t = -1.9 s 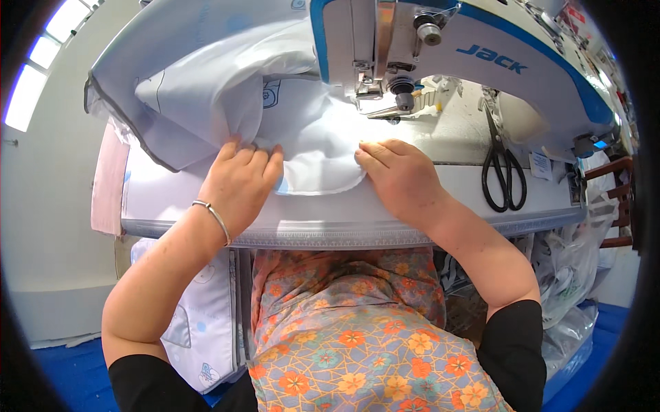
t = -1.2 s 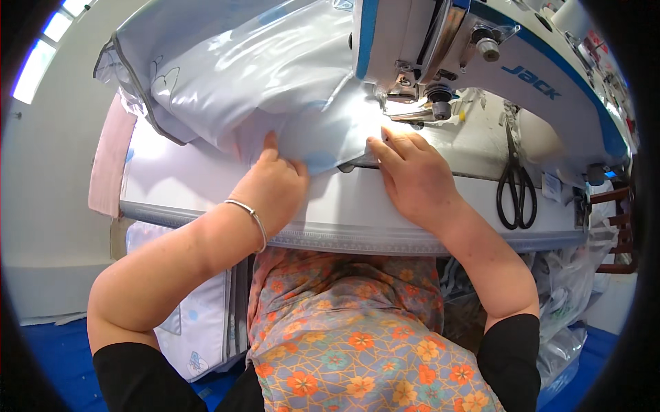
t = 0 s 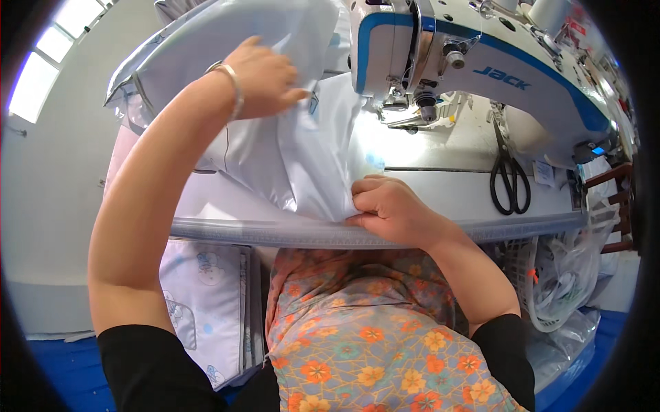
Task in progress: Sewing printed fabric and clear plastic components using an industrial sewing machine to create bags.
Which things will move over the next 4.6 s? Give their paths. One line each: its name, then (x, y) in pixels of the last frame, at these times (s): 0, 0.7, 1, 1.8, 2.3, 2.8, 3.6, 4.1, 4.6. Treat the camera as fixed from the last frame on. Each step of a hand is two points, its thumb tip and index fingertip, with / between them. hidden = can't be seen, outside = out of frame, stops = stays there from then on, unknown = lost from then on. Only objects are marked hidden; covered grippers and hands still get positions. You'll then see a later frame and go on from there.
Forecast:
large pale printed fabric bag body: (278, 129) (249, 111) (218, 168) (215, 213) (230, 217) (217, 213) (242, 170) (343, 230) (343, 230)
gray-trimmed printed panel with clear plastic: hidden hidden hidden hidden hidden hidden hidden (502, 312) (261, 236)
left hand: (297, 101)/(275, 96) (187, 86)/(190, 80) (227, 325)/(224, 320) (332, 164)/(335, 132) (376, 169)/(375, 152) (382, 154)/(378, 146) (351, 144)/(357, 126) (428, 236)/(438, 213) (123, 202)/(121, 187)
right hand: (352, 223)/(355, 214) (339, 257)/(339, 250) (320, 275)/(319, 271) (366, 319)/(359, 315) (386, 304)/(376, 301) (394, 283)/(375, 282) (460, 303)/(458, 303) (476, 324)/(471, 326) (353, 237)/(358, 203)

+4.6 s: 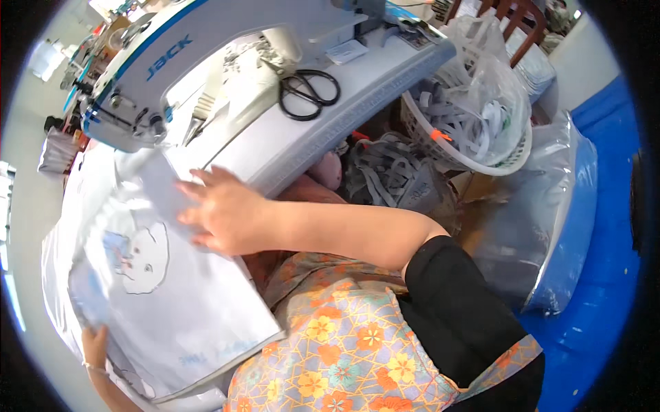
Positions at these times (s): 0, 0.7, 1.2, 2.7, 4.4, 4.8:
large pale printed fabric bag body: (70, 232) (82, 226) (79, 228) (97, 204) (75, 217) (82, 205)
gray-trimmed printed panel with clear plastic: (170, 283) (155, 291) (152, 286) (148, 272) (140, 263) (151, 261)
left hand: (94, 322)/(89, 315) (194, 192)/(182, 165) (207, 177)/(196, 157) (203, 181)/(189, 158) (180, 182)/(175, 161) (258, 202)/(247, 144)
right hand: (200, 240)/(184, 215) (225, 218)/(212, 213) (241, 205)/(220, 200) (201, 154)/(200, 153) (424, 110)/(421, 102) (357, 130)/(351, 123)

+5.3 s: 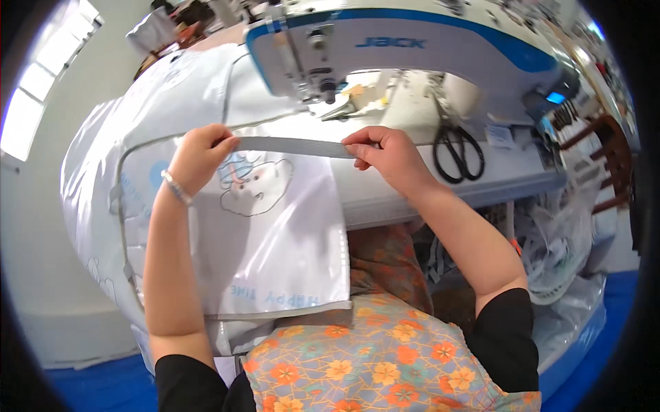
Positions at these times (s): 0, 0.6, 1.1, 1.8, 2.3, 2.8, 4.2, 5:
large pale printed fabric bag body: (170, 103) (169, 109) (168, 111) (174, 103) (177, 105) (180, 104) (216, 295) (262, 283)
gray-trimmed printed panel with clear plastic: (242, 227) (213, 213) (216, 213) (218, 205) (223, 210) (226, 212) (216, 177) (201, 158)
gray webbing strap: (294, 146) (225, 137) (219, 133) (219, 120) (234, 122) (220, 84) stops
left hand: (233, 141)/(228, 147) (307, 148)/(310, 131) (312, 152)/(317, 132) (307, 146)/(308, 138) (300, 152)/(305, 133) (310, 161)/(309, 138) (128, 254)/(126, 256) (291, 169)/(307, 139)
right hand: (348, 147)/(344, 146) (326, 124)/(327, 124) (337, 133)/(327, 125) (352, 223)/(341, 209) (333, 259)/(312, 238) (334, 268)/(322, 254) (348, 227)/(335, 221) (318, 261)/(302, 247)

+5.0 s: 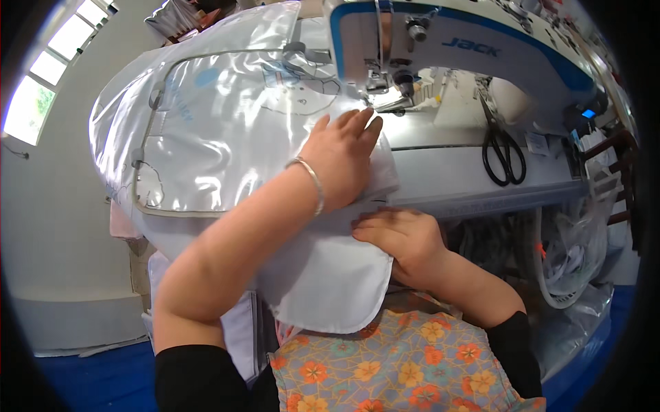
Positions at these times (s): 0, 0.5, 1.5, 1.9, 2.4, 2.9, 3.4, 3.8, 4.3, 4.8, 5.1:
large pale printed fabric bag body: (315, 273) (322, 260) (329, 227) (308, 219) (237, 219) (257, 210) (263, 210) (262, 203) (262, 193) (258, 191) (261, 197)
gray-trimmed printed panel with clear plastic: (253, 134) (256, 136) (248, 108) (237, 115) (240, 111) (246, 112) (245, 116) (238, 111) (235, 108) stops
gray webbing strap: (296, 56) (296, 56) (296, 56) (296, 61) (303, 77) (331, 102) (340, 112) (335, 107) stops
left hand: (348, 154)/(366, 125) (351, 162)/(368, 136) (353, 132)/(359, 123) (312, 91)/(314, 90) (358, 134)/(361, 130) (367, 153)/(374, 138) (363, 157)/(370, 139) (359, 152)/(368, 139) (352, 143)/(361, 129) (349, 146)/(358, 132) (352, 181)/(362, 148)
right hand: (372, 251)/(359, 236) (379, 239)/(371, 226) (391, 188)/(372, 174) (404, 180)/(382, 166) (385, 129)/(382, 125) (398, 140)/(386, 136) (396, 141)/(379, 134) (394, 140)/(375, 131) (389, 144)/(374, 132) (387, 150)/(371, 135) (392, 148)/(374, 135)

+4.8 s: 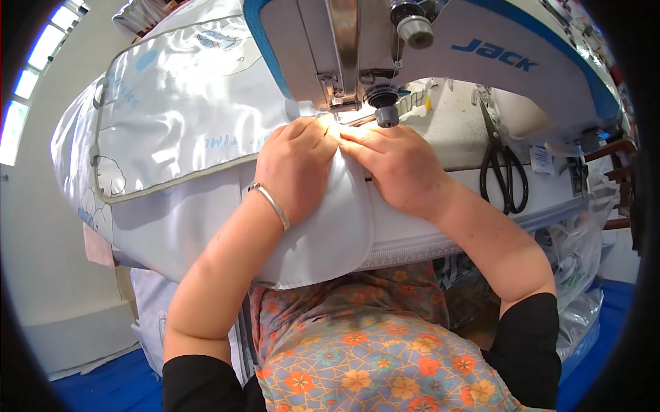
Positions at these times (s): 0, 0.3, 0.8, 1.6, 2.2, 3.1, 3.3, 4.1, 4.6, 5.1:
large pale printed fabric bag body: (211, 211) (215, 218) (224, 211) (189, 188) (201, 224) (158, 229) (165, 223) (173, 220) (172, 213) (184, 197)
gray-trimmed printed panel with clear plastic: (191, 108) (194, 105) (194, 99) (184, 95) (181, 114) (163, 101) (161, 81) (158, 86) (159, 92) (153, 85)
left hand: (320, 157)/(331, 140) (322, 201)/(334, 161) (249, 265)/(263, 239) (233, 233)/(238, 211) (334, 246)/(331, 237) (270, 302)/(273, 289) (244, 280)/(238, 261) (338, 214)/(336, 173) (344, 178)/(334, 158) (358, 221)/(342, 185)
right hand: (366, 164)/(346, 144) (372, 161)/(350, 145) (368, 175)/(347, 157) (352, 186)/(335, 167) (354, 184)/(338, 160) (270, 201)/(296, 196) (344, 274)/(346, 260) (372, 242)/(368, 233) (396, 209)/(393, 207) (394, 176)/(379, 170)

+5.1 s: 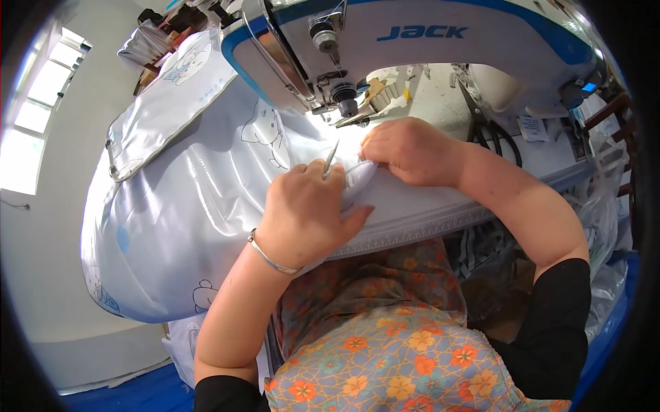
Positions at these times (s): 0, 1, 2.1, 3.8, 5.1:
large pale printed fabric bag body: (206, 196) (182, 187) (211, 187) (209, 246) (241, 229)
gray-trimmed printed panel with clear plastic: (170, 108) (166, 97) (173, 87) (161, 89) (183, 73)
left hand: (352, 203)/(336, 173) (299, 157)/(302, 152) (180, 196)/(176, 177) (246, 349)/(247, 327) (149, 265)/(143, 270)
right hand: (385, 162)/(370, 158) (355, 164)/(353, 164) (343, 253)/(338, 234) (329, 258)/(311, 254) (367, 250)/(343, 247)

